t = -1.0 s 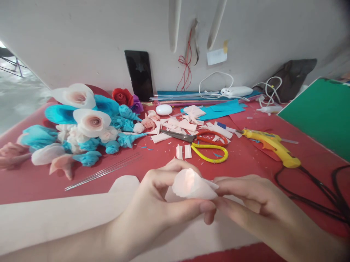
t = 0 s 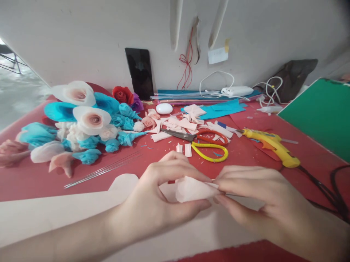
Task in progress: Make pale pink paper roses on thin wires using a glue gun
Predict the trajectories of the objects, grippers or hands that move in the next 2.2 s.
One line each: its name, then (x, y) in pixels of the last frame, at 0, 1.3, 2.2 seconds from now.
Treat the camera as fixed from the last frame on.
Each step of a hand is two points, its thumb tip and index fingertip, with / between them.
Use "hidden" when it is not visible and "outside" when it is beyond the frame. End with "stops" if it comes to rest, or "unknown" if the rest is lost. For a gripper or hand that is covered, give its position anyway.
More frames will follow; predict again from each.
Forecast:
left hand: (210, 201)/(217, 188) (209, 205)/(206, 193) (204, 195)/(204, 190)
right hand: (216, 196)/(224, 211) (213, 195)/(224, 209) (208, 195)/(216, 206)

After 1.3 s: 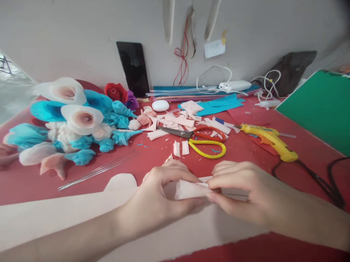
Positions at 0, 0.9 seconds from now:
left hand: (206, 203)/(203, 191) (201, 193)/(201, 188)
right hand: (210, 193)/(221, 206) (205, 193)/(214, 204)

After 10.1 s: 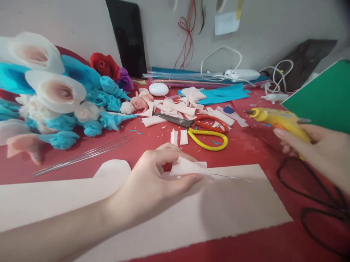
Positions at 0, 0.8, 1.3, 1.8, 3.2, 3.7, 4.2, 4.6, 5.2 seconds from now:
pale pink paper rose on wire: (189, 168) (189, 172) (189, 173) (189, 172) (186, 167) (187, 165) (187, 165) (186, 156) (196, 148)
yellow glue gun: (283, 122) (270, 134) stops
left hand: (199, 174)/(202, 172) (202, 180)/(209, 173) (201, 180)/(209, 173) (203, 178)/(208, 175) (202, 173)/(206, 169) (202, 175)/(204, 168) (204, 173)/(204, 166) (201, 169)/(195, 142) (198, 164)/(194, 161)
right hand: (274, 133)/(283, 141) (220, 169)/(219, 170) (218, 170)/(218, 174) (218, 170)/(218, 178) (220, 191)/(208, 176) (224, 177)/(212, 165) (215, 178)/(206, 166) (221, 178)/(206, 166) (196, 175)/(195, 186)

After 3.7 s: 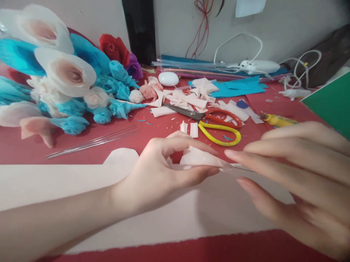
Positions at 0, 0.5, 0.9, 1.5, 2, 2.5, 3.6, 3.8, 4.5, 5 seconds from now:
pale pink paper rose on wire: (201, 158) (201, 157) (200, 148) (214, 139) (207, 130) (212, 137) (215, 141) stops
left hand: (219, 169)/(220, 162) (221, 167)/(220, 159) (218, 162)/(211, 134) (216, 157)/(213, 153) (213, 153)/(226, 175) (214, 161)/(227, 165) (217, 165)/(241, 167) (216, 167)/(243, 175) (216, 164)/(245, 164) (219, 167)/(245, 163)
right hand: (245, 172)/(232, 159) (235, 173)/(225, 159) (241, 173)/(224, 160) (212, 168)/(210, 179) (205, 162)/(201, 174) (213, 157)/(222, 177) (213, 156)/(216, 176) (214, 153)/(221, 178) (211, 156)/(220, 177) (212, 156)/(226, 177)

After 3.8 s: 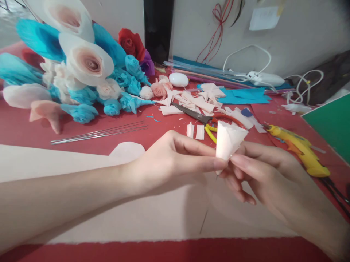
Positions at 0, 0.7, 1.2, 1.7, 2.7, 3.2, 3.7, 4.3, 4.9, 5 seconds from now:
pale pink paper rose on wire: (227, 143) (228, 142) (227, 142) (224, 141) (223, 138) (224, 136) (222, 134) stops
left hand: (227, 168)/(257, 177) (227, 165)/(261, 166) (231, 168)/(261, 165) (228, 163)/(247, 164) (223, 160)/(235, 164) (225, 156)/(231, 164) (223, 154)/(230, 164) stops
right hand: (225, 154)/(230, 179) (221, 158)/(229, 179) (223, 157)/(235, 179) (223, 152)/(236, 173) (232, 163)/(232, 145) (266, 133)/(258, 152) (243, 140)/(239, 156) (242, 157)/(250, 166) (244, 164)/(253, 172) (242, 167)/(253, 172)

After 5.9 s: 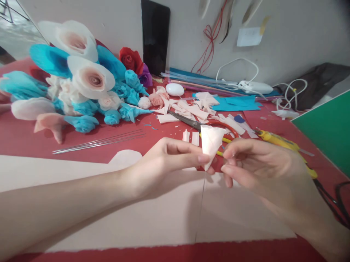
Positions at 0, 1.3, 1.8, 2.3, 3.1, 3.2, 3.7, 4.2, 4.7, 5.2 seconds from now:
pale pink paper rose on wire: (211, 143) (211, 143) (211, 143) (210, 141) (205, 136) stops
left hand: (210, 159)/(215, 169) (211, 160)/(215, 172) (211, 161)/(213, 172) (209, 157)/(213, 165) (209, 149)/(207, 161) (209, 150)/(208, 162) (207, 150)/(208, 161) (208, 150)/(209, 163) stops
right hand: (217, 165)/(226, 161) (242, 148)/(236, 167) (227, 165)/(243, 169) (233, 146)/(221, 142) (232, 143)/(233, 139) (233, 143)/(234, 141) (230, 146)/(231, 149) (229, 147)/(227, 147) (236, 148)/(236, 151) (241, 152)/(243, 159)

